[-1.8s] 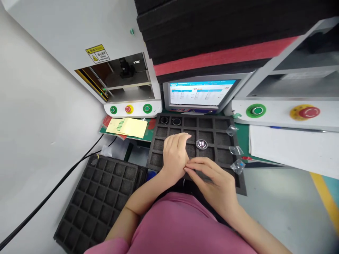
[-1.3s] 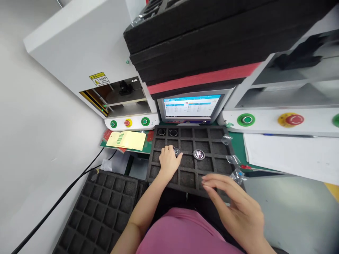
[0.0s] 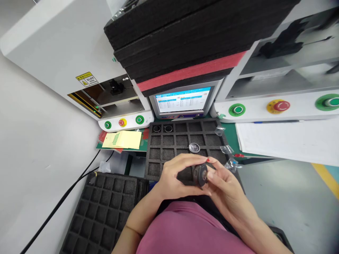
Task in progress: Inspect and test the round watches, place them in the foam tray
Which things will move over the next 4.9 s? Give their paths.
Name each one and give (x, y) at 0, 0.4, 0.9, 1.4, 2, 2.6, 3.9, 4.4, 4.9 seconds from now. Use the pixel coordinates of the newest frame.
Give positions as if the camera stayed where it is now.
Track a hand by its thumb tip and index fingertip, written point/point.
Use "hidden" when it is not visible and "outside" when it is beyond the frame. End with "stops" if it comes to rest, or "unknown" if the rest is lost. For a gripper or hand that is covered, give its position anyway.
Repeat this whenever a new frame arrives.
round black watch: (200, 174) (197, 180) (203, 189) (207, 193) (190, 170) (198, 186) (202, 197) (198, 197) (201, 201)
left hand: (216, 200)/(210, 161) (216, 209)/(203, 161) (219, 216)/(212, 168) (224, 219)/(219, 172) (184, 170)/(207, 162) (197, 178)/(201, 183) (202, 191)/(204, 194) (191, 179)/(205, 199) (190, 181)/(209, 208)
right hand: (205, 170)/(205, 160) (214, 173)/(215, 179) (214, 194)/(218, 209) (217, 196)/(223, 211) (238, 184)/(247, 194) (207, 193)/(227, 191) unknown

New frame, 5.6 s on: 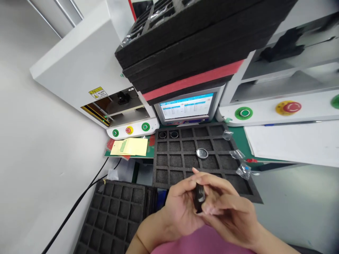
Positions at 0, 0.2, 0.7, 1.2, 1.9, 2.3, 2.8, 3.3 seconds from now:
round black watch: (199, 198) (205, 198) (241, 197) (265, 203) (238, 199) (255, 192) (268, 190) (270, 192)
round black watch: (202, 153) (202, 153) (202, 153) (202, 153) (202, 153) (202, 153) (205, 151) (221, 168)
left hand: (195, 180)/(202, 194) (201, 179)/(205, 195) (237, 177)/(238, 193) (263, 181)/(275, 203) (231, 180)/(247, 205) (225, 170)/(222, 173) (214, 156)/(209, 148) (221, 166)/(229, 168)
right hand: (202, 204)/(213, 215) (210, 204)/(221, 211) (244, 206)/(277, 211) (260, 214)/(300, 226) (238, 206)/(269, 203) (244, 198)/(275, 201) (258, 197)/(297, 203) (258, 198)/(301, 203)

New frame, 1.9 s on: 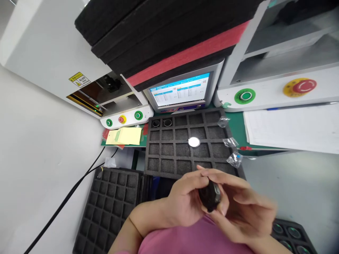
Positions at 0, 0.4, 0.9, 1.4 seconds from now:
round black watch: (210, 195) (233, 184) (246, 183) (248, 185)
round black watch: (194, 142) (194, 142) (195, 140) (202, 160)
left hand: (204, 176)/(219, 200) (208, 161)/(208, 163) (202, 145)/(199, 136) (200, 159)/(210, 160)
right hand: (212, 199)/(237, 203) (222, 189)/(249, 196) (236, 188)/(272, 197) (235, 190)/(276, 198)

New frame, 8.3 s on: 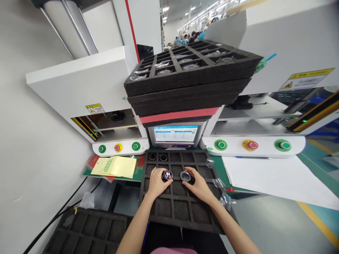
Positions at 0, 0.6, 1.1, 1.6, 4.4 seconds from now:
round black watch: hidden hidden (237, 112) (237, 112) (250, 168)
left hand: (170, 180)/(168, 173) (170, 179)/(168, 172) (170, 179)/(168, 172) (170, 178)/(169, 171) (141, 166)/(139, 164)

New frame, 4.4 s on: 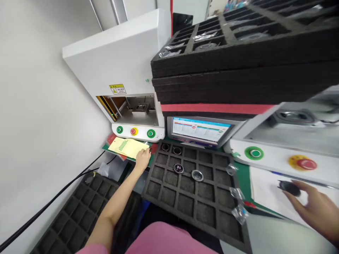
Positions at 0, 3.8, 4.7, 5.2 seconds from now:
round black watch: hidden (151, 149) (148, 153) (161, 161)
left hand: (153, 152)/(151, 149) (139, 108)/(138, 109) (152, 156)/(151, 152) (157, 153)/(166, 160)
right hand: (281, 186)/(285, 185) (260, 127)/(266, 123) (189, 147)/(193, 143) (197, 181)/(196, 184)

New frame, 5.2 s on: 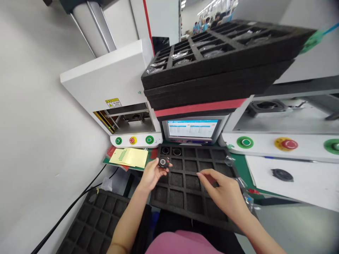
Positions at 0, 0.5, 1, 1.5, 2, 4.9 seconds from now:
round black watch: (282, 175) (282, 175) (282, 175) (282, 175) (282, 175) (287, 169)
round black watch: (164, 163) (194, 191) (197, 201) (197, 201) (173, 178) hidden
left hand: (159, 156)/(168, 162) (197, 196)/(202, 191) (203, 208)/(208, 199) (202, 208)/(208, 198) (172, 179)/(176, 175) outside
right hand: (199, 174)/(199, 179) (206, 195)/(205, 198) (211, 205)/(211, 211) (212, 204)/(212, 209) (238, 209)/(239, 215) (282, 161)/(287, 159)

